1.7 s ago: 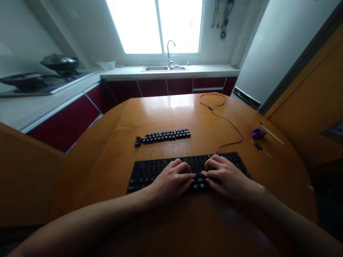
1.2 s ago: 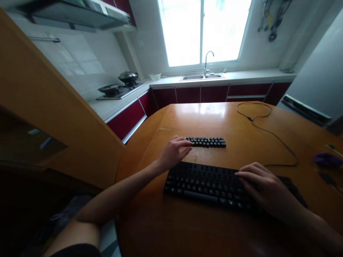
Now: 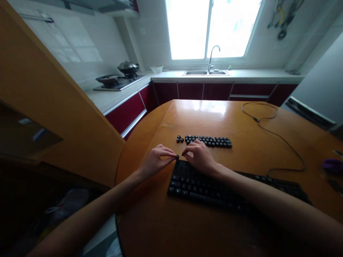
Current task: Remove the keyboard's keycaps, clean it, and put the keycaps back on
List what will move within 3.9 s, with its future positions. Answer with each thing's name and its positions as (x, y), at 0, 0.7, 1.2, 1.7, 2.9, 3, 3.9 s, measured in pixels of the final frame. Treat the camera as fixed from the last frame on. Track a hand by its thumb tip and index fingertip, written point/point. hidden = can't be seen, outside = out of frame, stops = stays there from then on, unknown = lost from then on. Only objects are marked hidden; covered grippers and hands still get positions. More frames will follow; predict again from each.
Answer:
black keycap: (177, 157) (178, 171) stops
black keycap: (183, 154) (181, 173) (182, 173) (182, 172) (185, 169) stops
left hand: (176, 158)/(178, 157) (175, 174)/(179, 175) (176, 173)/(177, 176) (177, 173)/(178, 176) (178, 172)/(178, 174) (178, 173)/(178, 176) (176, 170)/(178, 172)
right hand: (185, 154)/(184, 156) (183, 174)/(183, 178) (183, 173)/(185, 179) (182, 174)/(185, 179) (188, 170)/(187, 171) (187, 171)/(187, 173) (190, 173)/(188, 174)

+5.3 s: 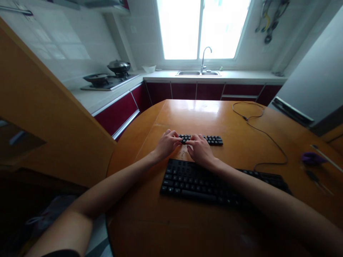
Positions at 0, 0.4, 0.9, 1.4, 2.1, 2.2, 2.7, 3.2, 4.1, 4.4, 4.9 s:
black keycap: (181, 142) (181, 144) (178, 168) (180, 173) (179, 175) hidden hidden hidden hidden hidden hidden
black keycap: (184, 143) (183, 144) (187, 164) (184, 173) (183, 175) hidden hidden hidden hidden hidden hidden
black keycap: (188, 142) (188, 142) (188, 142) (188, 142) (188, 142) (188, 142) (187, 142) (190, 163) (191, 175) (191, 174) hidden
black keycap: (191, 143) (191, 143) (191, 143) (191, 143) (191, 143) (191, 143) (191, 142) (197, 158) (194, 175) stops
left hand: (181, 142)/(183, 142) (181, 143)/(183, 145) (179, 169)/(180, 170) (181, 174)/(181, 177) (179, 176)/(180, 179) (180, 166)/(182, 167) (188, 143)/(189, 144) (190, 164)/(190, 165) (190, 177)/(190, 180) (189, 177)/(189, 182) (191, 166)/(190, 171)
right hand: (187, 147)/(185, 147) (184, 145)/(184, 146) (188, 164)/(187, 166) (185, 174)/(185, 178) (185, 173)/(187, 175) (189, 160)/(188, 162) (191, 144)/(192, 146) (197, 158)/(197, 160) (193, 178)/(195, 181) stops

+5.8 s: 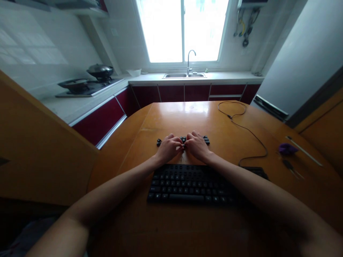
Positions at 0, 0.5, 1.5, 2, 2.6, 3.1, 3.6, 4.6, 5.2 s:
black keycap: (182, 146) (186, 168) (190, 178) (189, 177) hidden hidden hidden hidden hidden
black keycap: (185, 146) (192, 159) (193, 178) (192, 177) hidden hidden hidden hidden hidden
black keycap: (189, 146) (189, 146) (189, 146) (189, 146) (189, 146) (188, 144) (193, 170) (198, 177) (199, 177)
black keycap: (193, 145) (193, 145) (193, 145) (193, 145) (193, 145) (193, 145) (195, 146) (204, 178) (204, 177)
left hand: (184, 148)/(183, 149) (186, 169)/(187, 170) (189, 182)/(188, 186) (188, 181)/(188, 186) (189, 168)/(191, 169) (189, 146)/(189, 145) (192, 171)/(194, 170) (198, 179)/(198, 181) (201, 187)/(196, 183)
right hand: (185, 145)/(187, 148) (191, 159)/(192, 161) (192, 178)/(193, 183) (194, 179)/(194, 184) (196, 173)/(194, 174) (193, 143)/(193, 146) (194, 148)/(195, 151) (204, 178)/(204, 183) (205, 178)/(205, 185)

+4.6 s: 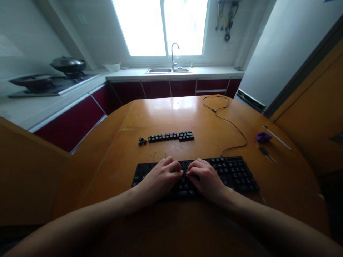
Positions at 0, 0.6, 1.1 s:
left hand: (181, 175)/(182, 178) (185, 183)/(181, 180) (183, 178)/(181, 181)

